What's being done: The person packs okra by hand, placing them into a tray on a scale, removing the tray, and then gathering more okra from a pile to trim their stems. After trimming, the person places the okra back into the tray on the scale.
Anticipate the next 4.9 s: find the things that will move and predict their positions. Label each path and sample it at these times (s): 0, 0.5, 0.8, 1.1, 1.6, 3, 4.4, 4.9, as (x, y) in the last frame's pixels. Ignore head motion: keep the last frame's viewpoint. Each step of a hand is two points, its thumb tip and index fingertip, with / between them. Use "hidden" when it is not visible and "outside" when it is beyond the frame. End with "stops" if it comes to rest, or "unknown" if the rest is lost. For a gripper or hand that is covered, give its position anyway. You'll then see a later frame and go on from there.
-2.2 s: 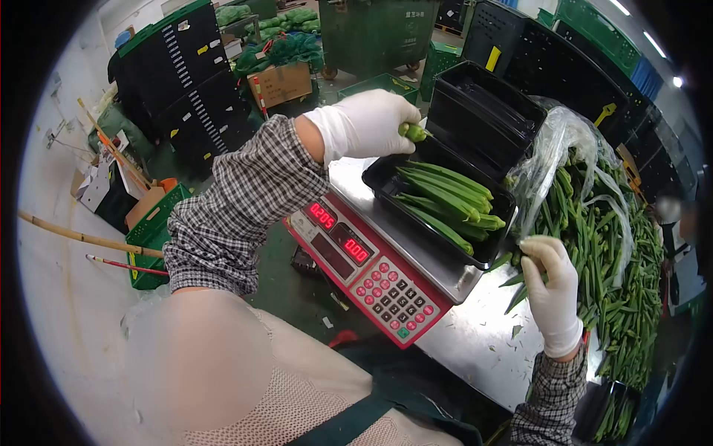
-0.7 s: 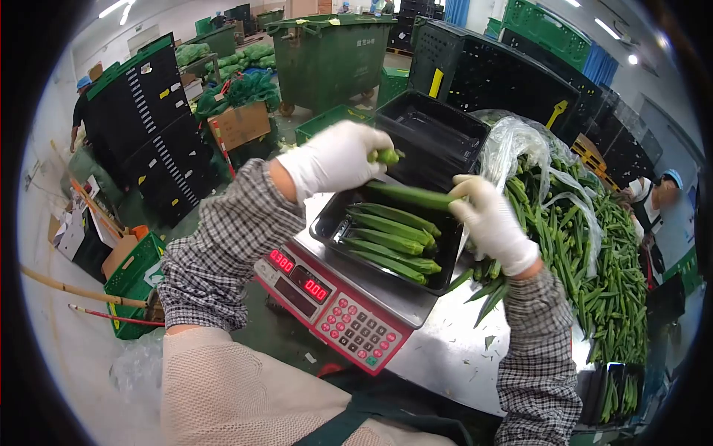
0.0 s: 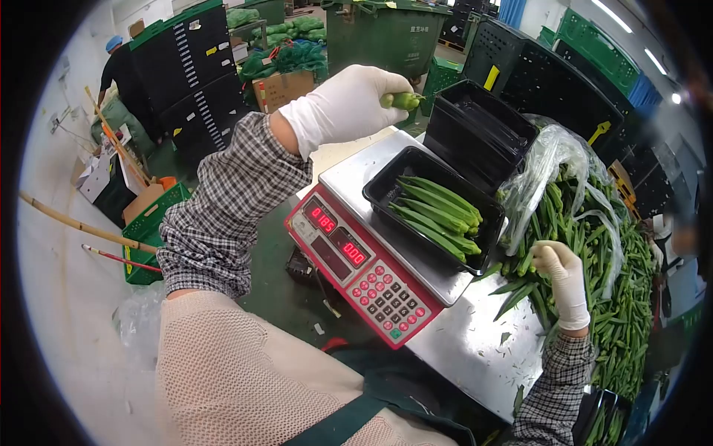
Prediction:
black plastic tray: (435, 212) (435, 212) (435, 212) (435, 212) (435, 212) (464, 230) (609, 416) (606, 419)
black plastic tray: (483, 120) (483, 120) (483, 120) (483, 120) (483, 120) (483, 120) (450, 227) (466, 207)
bunch of okra: (402, 101) (446, 114) (434, 173) (415, 171) (441, 171) (494, 119) (414, 260) (458, 235)
left hand: (404, 116)/(407, 100) (465, 132)/(474, 122) (446, 187)/(456, 176) (418, 180)/(429, 172) (446, 186)/(462, 174) (507, 137)/(514, 128) (436, 274)/(451, 264) (473, 256)/(487, 240)
right hand: (545, 248)/(538, 247) (486, 247)/(479, 263) (494, 247)/(496, 244) (461, 231)/(467, 222) (457, 226)/(462, 216) (507, 260)/(496, 272) (615, 429)/(617, 424) (572, 372)/(574, 369)

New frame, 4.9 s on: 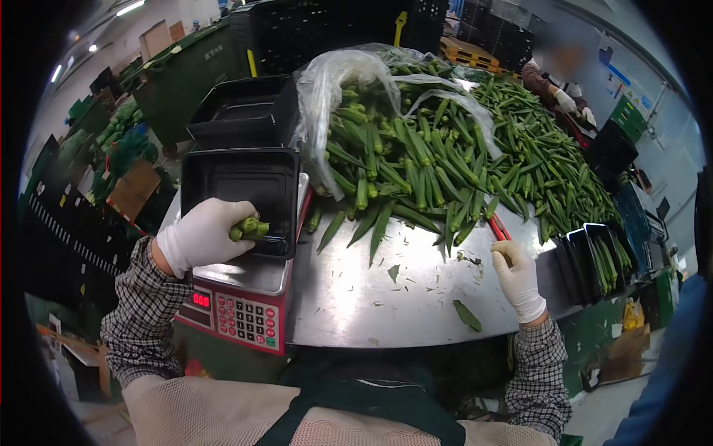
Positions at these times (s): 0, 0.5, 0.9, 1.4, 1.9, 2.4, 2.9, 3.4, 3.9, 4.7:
black plastic tray: (241, 201) (235, 244) stops
bunch of okra: (248, 230) (227, 253) (237, 247) stops
clear plastic bag: (340, 87) (340, 87) (340, 87) (340, 87) (340, 87) (332, 93) (403, 87) (343, 63) (322, 123) (322, 123)
left hand: (248, 244)/(252, 220) (220, 271)/(225, 251) (211, 249)/(215, 207) (391, 344)/(392, 334) (392, 332)/(391, 327) (392, 334)/(392, 328) (392, 331)/(393, 324) (391, 334)/(394, 328) (389, 332)/(390, 327) (376, 290)/(397, 300)
right hand: (496, 256)/(495, 252) (478, 257)/(478, 256) (397, 194)/(400, 184) (371, 195)/(382, 149) (407, 232)/(412, 194) (324, 105)/(320, 110) (517, 109)/(519, 113) outside outside (450, 151)/(449, 140)

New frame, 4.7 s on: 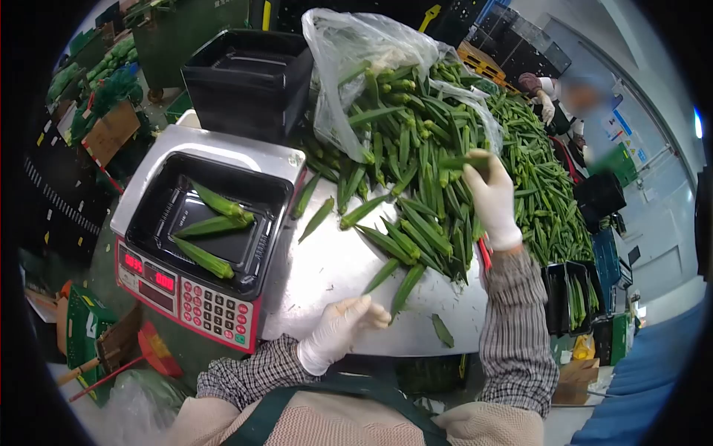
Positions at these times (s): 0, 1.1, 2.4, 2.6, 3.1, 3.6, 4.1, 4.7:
bunch of okra: (462, 163) (363, 307) (375, 314) (383, 324) (365, 307) stops
left hand: (364, 298)/(382, 311) (361, 286)/(382, 291) (376, 308)/(391, 292) (384, 313)/(406, 309) (365, 298)/(385, 286) stops
right hand: (469, 167)/(470, 155) (494, 257)/(485, 251) (444, 263)/(441, 246) (421, 316)/(402, 299) (449, 260)/(448, 260) (416, 304)/(402, 287) (478, 272)/(476, 253) (431, 313)/(428, 298)

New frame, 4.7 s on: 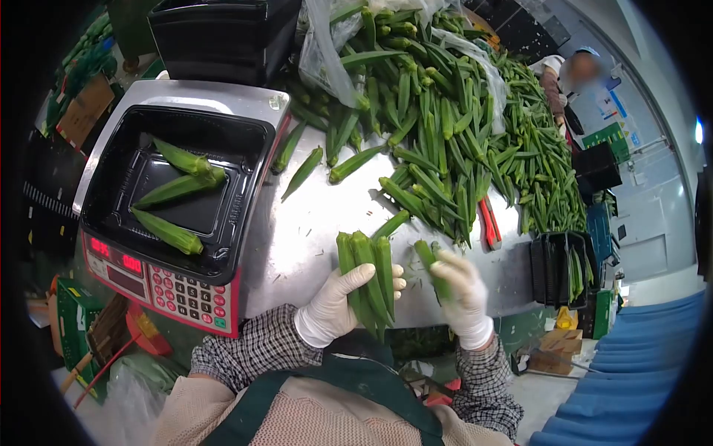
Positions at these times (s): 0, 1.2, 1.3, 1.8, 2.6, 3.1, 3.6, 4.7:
bunch of okra: (367, 279) (378, 280) (370, 284) (76, 231) (168, 190) stops
bunch of okra: hidden hidden hidden hidden (405, 270) (349, 281) (345, 283) (372, 286)
okra pod: (355, 164) (355, 164) (355, 164) (355, 164) (355, 164) (355, 164) (348, 165) (457, 345)
left hand: (368, 265)/(387, 258) (392, 311)/(397, 262) (388, 325)/(387, 271) unknown
right hand: (436, 282)/(435, 266) (412, 308)/(422, 261) (409, 320)/(423, 267) (403, 259)/(408, 211) (415, 284)/(406, 275) (418, 237)/(414, 219) (369, 155)/(362, 146) (498, 323)/(496, 317)

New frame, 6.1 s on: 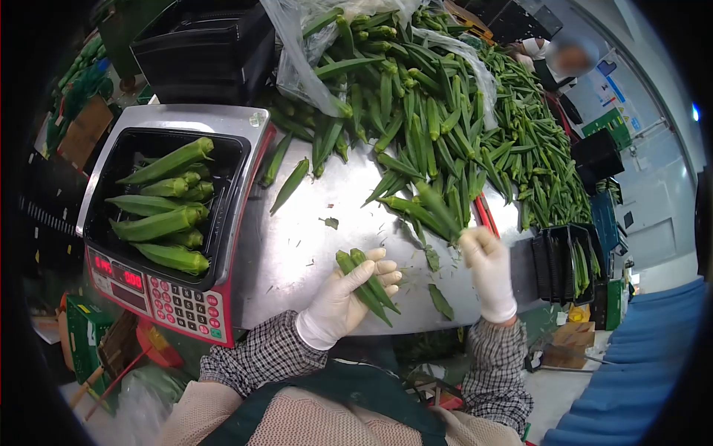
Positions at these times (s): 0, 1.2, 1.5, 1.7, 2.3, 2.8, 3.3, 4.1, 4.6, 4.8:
bunch of okra: (365, 284) (372, 286) (375, 283) (370, 279) (366, 286) (369, 291) (370, 288) outside hidden hidden
left hand: (366, 263)/(381, 255) (365, 271)/(377, 255) (368, 268)/(380, 254) (368, 268)/(380, 252) (364, 265)/(379, 252) (365, 265)/(386, 256) (367, 270)/(385, 250) outside/(161, 440) unknown
right hand: (456, 246)/(456, 245) (447, 239)/(452, 236) (455, 254)/(458, 250) (392, 309)/(402, 293) (409, 179)/(415, 160) (423, 239)/(416, 222) (378, 192)/(371, 179) (469, 199)/(459, 185) (291, 176)/(273, 149) (187, 163)/(171, 138)

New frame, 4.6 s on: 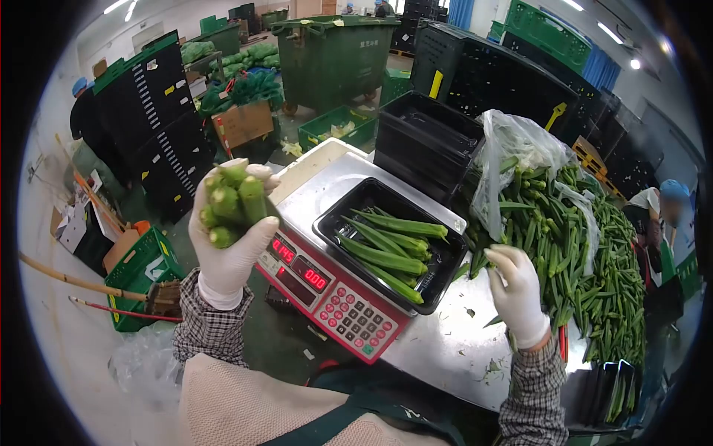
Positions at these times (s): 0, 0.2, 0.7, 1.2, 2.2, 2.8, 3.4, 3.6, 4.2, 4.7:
black plastic tray: (390, 245) (390, 245) (390, 245) (390, 245) (391, 241) (580, 395) stops
black plastic tray: (431, 125) (431, 125) (431, 125) (431, 125) (431, 125) (431, 125) (431, 125) (431, 125) (425, 119) (375, 212)
bunch of okra: (382, 249) (382, 249) (382, 249) (382, 249) (385, 252) (575, 396) (579, 392) stops
bunch of okra: (234, 203) (269, 190) (419, 210) (419, 166) (220, 186) (397, 224) (374, 164) (330, 180) (246, 189) (280, 224)
long okra pod: (403, 225) (398, 226) (509, 289) hidden hidden hidden hidden hidden hidden hidden
left hand: (277, 224)/(241, 159) (311, 216)/(281, 149) (412, 232)/(434, 191) (422, 185)/(426, 175) (214, 163)/(234, 142) (405, 202)/(420, 183) (379, 135)/(396, 126) (334, 157)/(350, 137) (247, 173)/(254, 161) (298, 220)/(301, 178)
right hand: (492, 272)/(492, 255) (433, 235)/(432, 215) (528, 311)/(538, 296) outside (443, 275)/(443, 280) (574, 426)/(568, 430) (561, 366)/(574, 351) (512, 279)/(527, 255) (454, 157)/(456, 148) (416, 262)/(416, 260)

